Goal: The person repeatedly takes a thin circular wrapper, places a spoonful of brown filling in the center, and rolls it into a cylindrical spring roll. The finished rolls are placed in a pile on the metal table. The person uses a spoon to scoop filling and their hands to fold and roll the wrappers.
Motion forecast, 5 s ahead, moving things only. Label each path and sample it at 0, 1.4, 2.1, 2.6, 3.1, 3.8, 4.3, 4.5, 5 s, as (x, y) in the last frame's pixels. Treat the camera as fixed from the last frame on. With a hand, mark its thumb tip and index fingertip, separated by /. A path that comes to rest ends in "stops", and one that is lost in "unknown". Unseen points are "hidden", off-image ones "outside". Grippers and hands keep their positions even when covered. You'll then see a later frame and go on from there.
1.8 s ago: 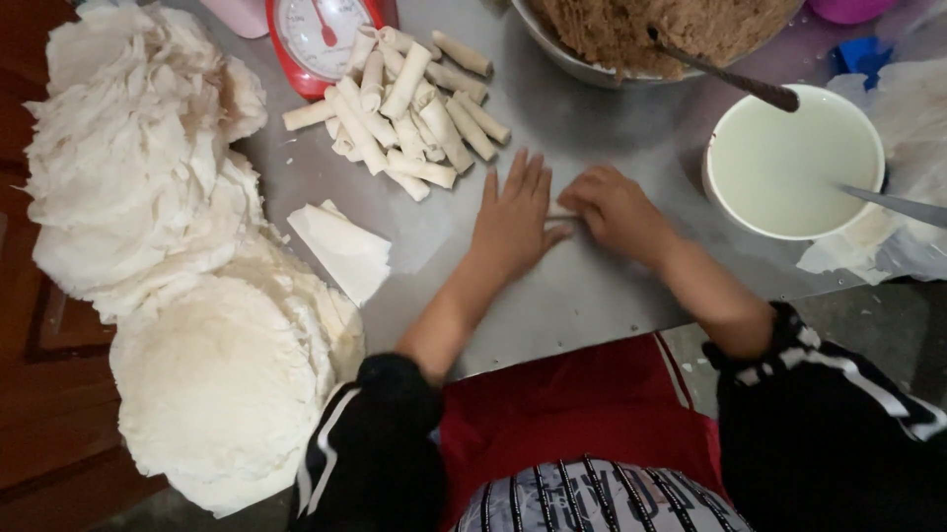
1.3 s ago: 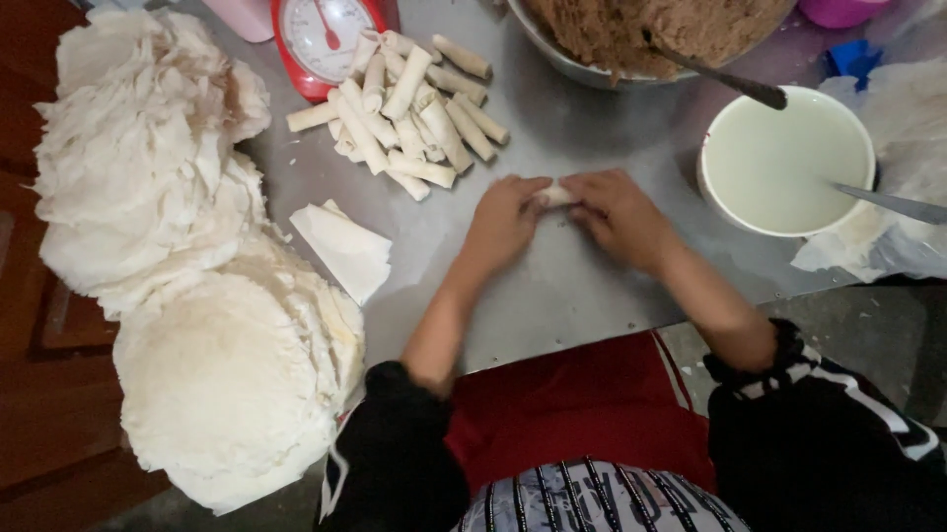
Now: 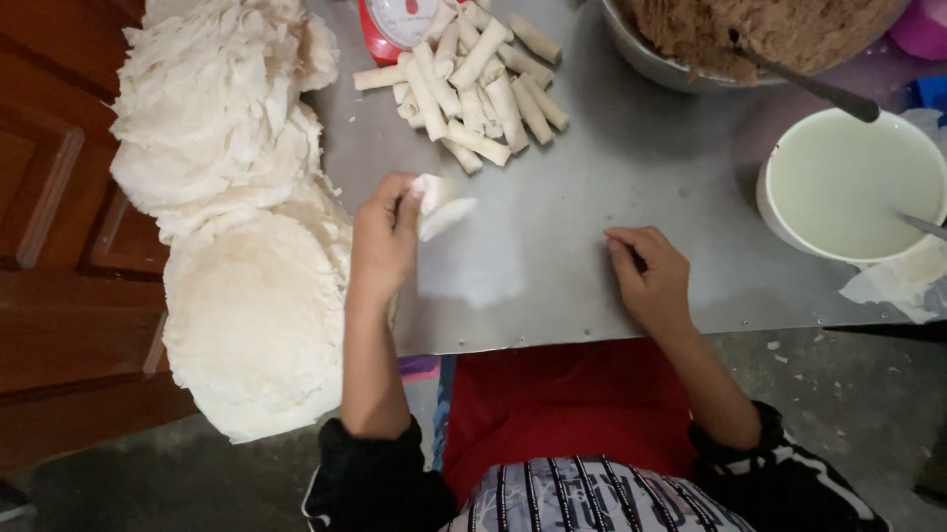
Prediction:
thin spring roll wrapper: (440, 205) (609, 272) (621, 276) (619, 281) (619, 277) (615, 267) (626, 243) (610, 232) (610, 242)
metal fork: (803, 80) (803, 80) (803, 80) hidden hidden (641, 278) (756, 162) (844, 73) (844, 73)
left hand: (417, 190)/(430, 189) (623, 328)/(602, 328) (610, 340)/(601, 318) (605, 357)/(603, 335) (605, 346)/(595, 348) (597, 340)/(593, 343) (606, 253)/(600, 248) (599, 273)/(599, 274) (563, 270)/(564, 271)
right hand: (611, 238)/(605, 231) (743, 237)/(778, 181) (657, 181)/(663, 150) outside unknown

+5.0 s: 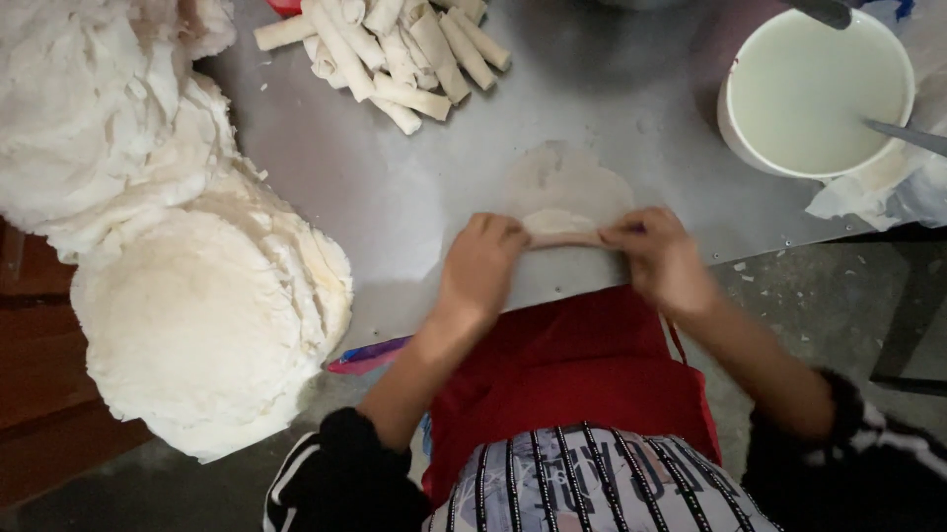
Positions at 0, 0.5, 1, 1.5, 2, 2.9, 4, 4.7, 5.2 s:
thin spring roll wrapper: (567, 207) (563, 200) (560, 211) (566, 217) (561, 213) (553, 229) (579, 168) (597, 146) (368, 83)
left hand: (521, 244)/(522, 245) (537, 240)/(539, 239) (550, 235)/(557, 235) (548, 244)/(546, 246) (532, 214)/(530, 207) (541, 240)/(552, 227) (570, 202)/(551, 142) (575, 170)/(586, 162) (366, 155)/(341, 106)
right hand: (611, 239)/(602, 234) (595, 241)/(577, 234) (572, 236)/(571, 231) (584, 252)/(578, 245) (575, 228)/(577, 225) (572, 213)/(547, 183) (584, 160)/(585, 165) (589, 183)/(597, 167) (597, 175)/(593, 178)

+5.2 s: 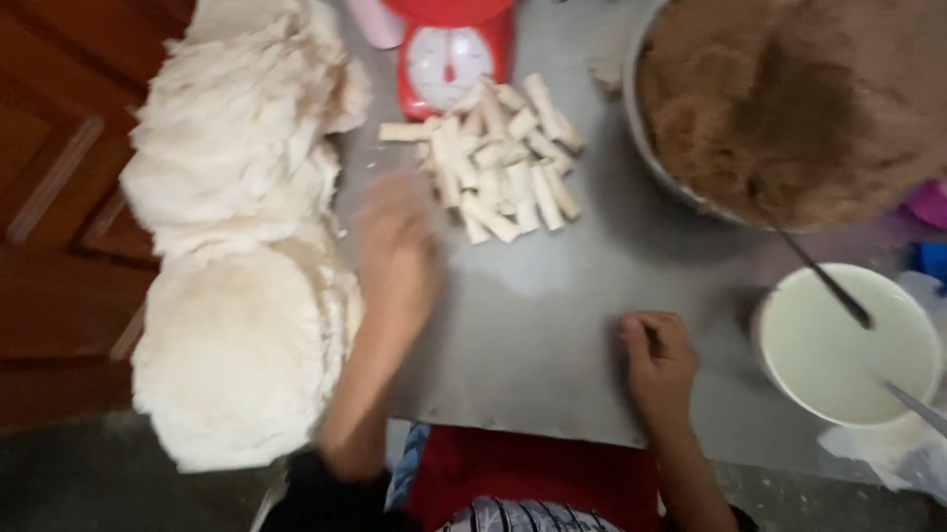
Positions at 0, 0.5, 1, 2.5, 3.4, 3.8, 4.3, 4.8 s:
thin spring roll wrapper: hidden hidden (499, 326) (533, 390) (522, 383) (605, 350) (602, 361) (596, 366)
small stack of round wrappers: (232, 352) (283, 354) (482, 351) (499, 391) (485, 390) (274, 313) stops
left hand: (436, 233)/(432, 189) (343, 358)/(335, 316) (530, 421)/(521, 350) (464, 364)/(473, 368) (438, 353)/(458, 338) (303, 314)/(231, 277) (550, 328)/(534, 304) (557, 409)/(535, 398)
right hand: (633, 321)/(627, 320) (704, 415)/(702, 412) (585, 364)/(577, 342) (558, 365)/(561, 364) (586, 342)/(581, 331) (629, 331)/(627, 332) (704, 350)/(741, 312) (626, 265)/(643, 247)

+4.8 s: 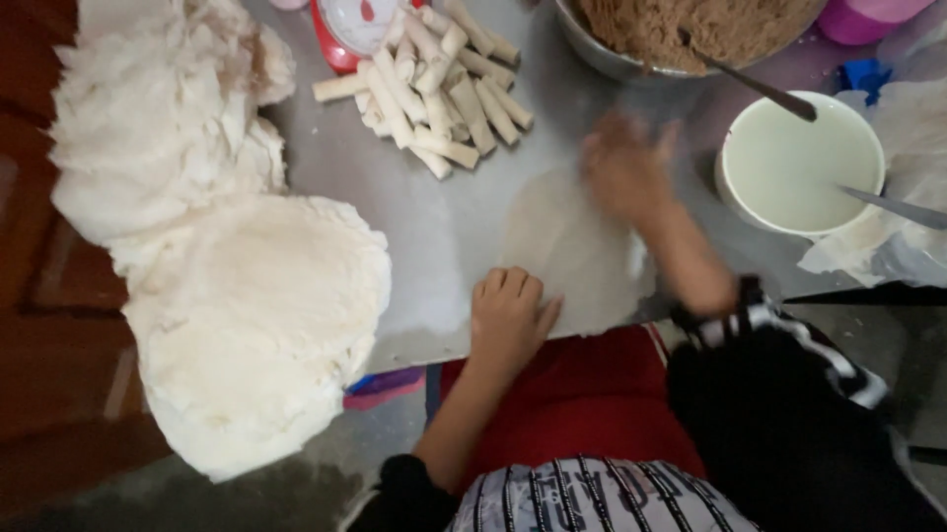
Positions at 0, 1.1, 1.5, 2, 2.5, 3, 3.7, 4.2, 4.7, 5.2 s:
thin spring roll wrapper: (577, 251) (572, 253) (565, 246) (567, 251) (587, 214) (568, 211) (567, 207) (565, 202) (569, 206) (562, 241)
metal fork: (749, 80) (630, 241) (600, 281) (646, 281) hidden hidden (728, 34) stops
left hand: (555, 301)/(532, 298) (583, 330)/(572, 305) (574, 314)/(570, 272) (532, 323)/(544, 271) (559, 200)/(556, 182) (555, 266)/(556, 266) (559, 266)/(564, 249) (557, 247)/(561, 242) (555, 224)/(560, 216) (553, 259)/(558, 253)
right hand: (576, 152)/(587, 137) (724, 35)/(726, 32) (653, 288)/(629, 284) (722, 261)/(691, 261) (654, 87)/(640, 72) (578, 277)/(574, 267) (578, 270)/(564, 265) (578, 245)/(578, 252) (614, 190)/(626, 174) (585, 230)/(554, 200)

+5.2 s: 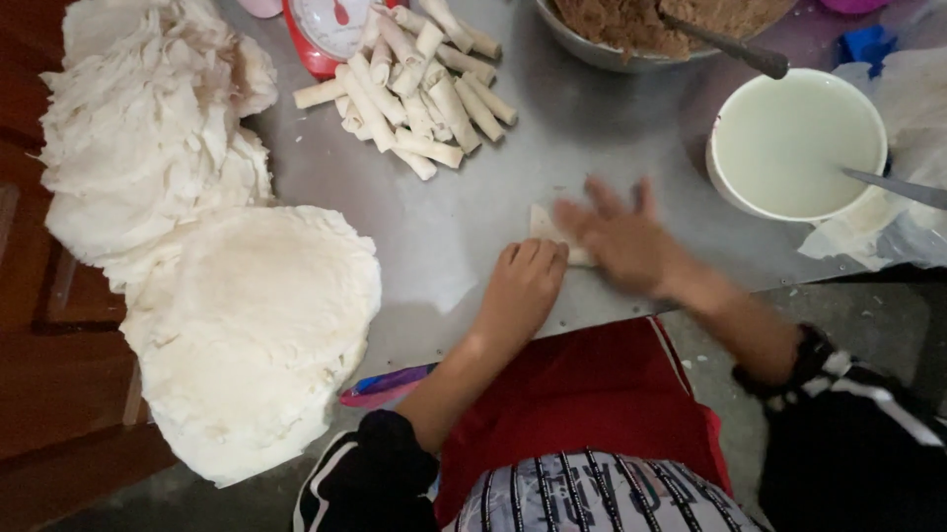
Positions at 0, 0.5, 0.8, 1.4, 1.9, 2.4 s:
thin spring roll wrapper: (564, 245) (564, 244) (566, 241) (571, 233) (570, 209) (541, 198)
left hand: (555, 264)/(560, 258) (557, 267)/(561, 258) (562, 270)/(565, 259) (552, 231)/(562, 231) (563, 238)/(561, 201) (533, 184)/(542, 197)
right hand: (587, 233)/(555, 203) (586, 201)/(557, 184) (585, 198)/(575, 166) (574, 224)/(577, 225) (568, 200)/(573, 196) (559, 202)/(549, 198)

